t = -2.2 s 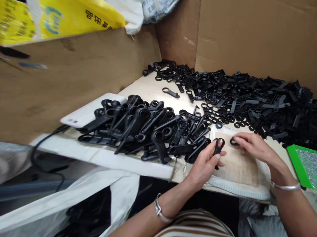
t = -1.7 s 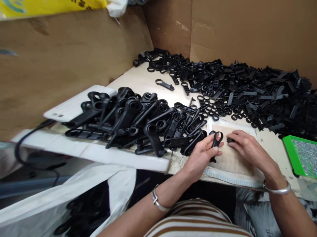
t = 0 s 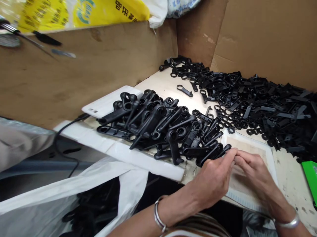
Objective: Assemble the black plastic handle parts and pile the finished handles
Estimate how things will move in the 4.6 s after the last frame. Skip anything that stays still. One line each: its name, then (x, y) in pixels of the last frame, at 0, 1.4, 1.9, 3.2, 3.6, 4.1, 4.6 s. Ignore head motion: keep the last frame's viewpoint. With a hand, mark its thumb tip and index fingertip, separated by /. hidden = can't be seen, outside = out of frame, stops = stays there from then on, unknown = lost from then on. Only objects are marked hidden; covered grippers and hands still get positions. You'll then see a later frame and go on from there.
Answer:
black plastic handle with loop end: hidden (244, 168) (230, 152) (244, 176) (243, 176) (241, 177) (250, 174)
small black plastic ring: hidden hidden (255, 140) (244, 161) (246, 163) (243, 164) (251, 171)
left hand: (230, 164)/(239, 151) (250, 170)/(250, 162) (233, 157)/(237, 147) (257, 183)/(260, 162) (253, 183)/(261, 166) (248, 181)/(255, 168) (249, 180)/(253, 166)
right hand: (234, 153)/(229, 161) (252, 139)/(247, 136) (253, 142)/(250, 141) (247, 167)/(244, 158) (249, 172)/(244, 160) (246, 173)/(242, 163) (251, 173)/(245, 183)

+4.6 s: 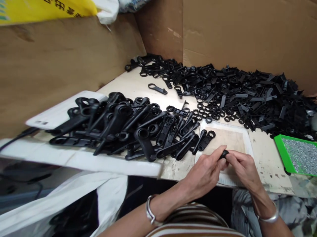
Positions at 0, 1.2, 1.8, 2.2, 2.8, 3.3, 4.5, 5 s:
black plastic handle with loop end: (223, 156) (206, 136) stops
black plastic handle with loop end: hidden hidden hidden (221, 97) (220, 159) (210, 143) (215, 150) (217, 148)
small black plastic ring: hidden hidden hidden hidden hidden (230, 120) (233, 135) (220, 139)
left hand: (222, 161)/(227, 148) (208, 139)/(207, 127) (213, 142)/(212, 136) (213, 143)/(218, 135) (227, 154)/(231, 149) (217, 141)/(216, 130) (226, 149)/(223, 142) (228, 150)/(230, 137)
right hand: (225, 155)/(222, 165) (207, 105)/(207, 107) (206, 111)/(207, 111) (225, 104)/(228, 111) (235, 116)/(231, 115) (231, 122)/(228, 123) (234, 138)/(228, 136) (223, 143)/(218, 137)

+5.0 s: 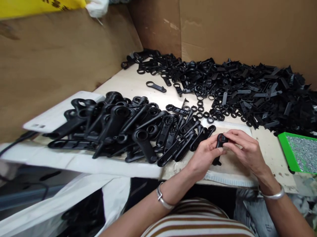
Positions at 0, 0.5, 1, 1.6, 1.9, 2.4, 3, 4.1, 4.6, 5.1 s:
black plastic handle with loop end: (219, 147) (222, 148) (223, 149) (208, 133) stops
black plastic handle with loop end: hidden hidden hidden hidden hidden hidden hidden (194, 140) (205, 151) (209, 142)
small black plastic ring: hidden hidden hidden hidden hidden hidden hidden hidden (203, 110) (220, 138)
left hand: (231, 150)/(233, 136) (227, 154)/(230, 143) (221, 154)/(227, 141) (193, 138)/(199, 124) (197, 139)/(200, 127) (190, 143)/(194, 135) (175, 146)/(186, 139) (196, 139)/(204, 131) (212, 158)/(217, 153) (218, 148)/(220, 134)
right hand: (226, 143)/(220, 137) (230, 148)/(225, 140) (231, 140)/(226, 140) (230, 123)/(228, 116) (214, 116)/(210, 111) (206, 117)/(203, 113) (178, 96)/(179, 101) (206, 143)/(204, 144) (204, 112)/(201, 109) (224, 144)/(217, 134)

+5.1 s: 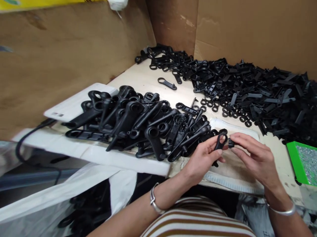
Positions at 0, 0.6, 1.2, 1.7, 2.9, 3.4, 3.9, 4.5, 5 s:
black plastic handle with loop end: (219, 145) (221, 153) (221, 151) (224, 150) (218, 139) (213, 129) stops
small black plastic ring: (231, 142) (224, 142) (224, 144) (226, 145) hidden hidden hidden hidden hidden
left hand: (228, 152)/(229, 138) (231, 159)/(235, 142) (224, 159)/(230, 144) (223, 160)/(228, 140) (190, 131)/(191, 117) (197, 140)/(207, 131) (204, 143)/(207, 134) (206, 145)/(206, 135) (203, 144)/(203, 135)
right hand: (233, 149)/(229, 139) (231, 151)/(223, 142) (228, 153)/(224, 144) (227, 153)/(225, 143) (214, 148)/(217, 132) (210, 143)/(210, 131) (205, 111)/(203, 110) (213, 104)/(212, 104) (207, 98)/(204, 102)

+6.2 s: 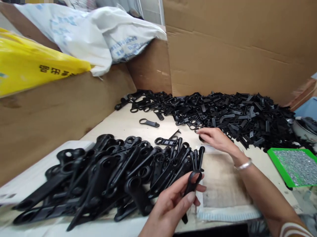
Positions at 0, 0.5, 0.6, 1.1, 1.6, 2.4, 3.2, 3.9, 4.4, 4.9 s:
black plastic handle with loop end: (191, 191) (205, 193) (205, 190) (206, 189) (209, 184) hidden hidden (200, 158) stops
small black plastic ring: (202, 138) (221, 163) (221, 162) (208, 178) (210, 180) hidden hidden hidden hidden hidden
black plastic handle with loop end: (149, 123) (149, 123) (149, 123) (149, 123) (149, 123) (149, 123) (179, 127) (213, 180) (211, 183) (212, 184)
small black plastic ring: hidden hidden hidden hidden hidden hidden hidden (223, 137) (221, 149) (218, 164)
left hand: (195, 191)/(198, 176) (216, 197)/(213, 177) (215, 198)/(212, 178) (218, 197)/(217, 173) (213, 195)/(215, 177) (171, 175)/(172, 156) (172, 173)/(165, 150) (223, 181)/(217, 174) (219, 197)/(219, 171) (219, 194)/(219, 170)
right hand: (201, 137)/(194, 138) (222, 162)/(216, 163) (220, 165)/(217, 165) (212, 183)/(207, 175) (212, 185)/(205, 178) (182, 149)/(179, 148) (181, 143)/(175, 142) (225, 139)/(225, 141) (227, 168)/(223, 166) (221, 168)/(219, 166)

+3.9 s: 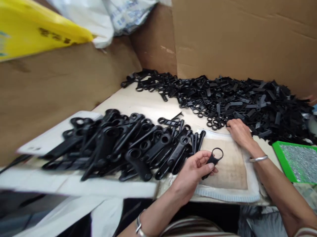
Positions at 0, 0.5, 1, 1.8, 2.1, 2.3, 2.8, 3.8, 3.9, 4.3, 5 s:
black plastic handle with loop end: (212, 162) (209, 165) (209, 166) (209, 165) (210, 166) (211, 164) (212, 167) (198, 141) stops
small black plastic ring: (228, 125) (224, 136) (219, 150) (212, 156) (211, 157) (212, 157) (214, 166) hidden hidden hidden hidden
left hand: (221, 165)/(216, 158) (215, 178)/(219, 155) (216, 175)/(219, 154) (215, 174)/(218, 154) (215, 174)/(219, 156) (212, 173)/(217, 154) (214, 175)/(219, 163) (161, 150)/(177, 135) (164, 148)/(176, 134) (173, 152)/(174, 139) (173, 154)/(173, 141)
right hand: (230, 127)/(230, 129) (228, 155)/(224, 153) (222, 154)/(220, 152) (218, 160)/(214, 154) (215, 162)/(211, 156) (216, 162)/(212, 156) (218, 171)/(213, 161) (209, 121)/(208, 123) (201, 114)/(201, 116) (179, 103)/(176, 87) (201, 100)/(199, 94)

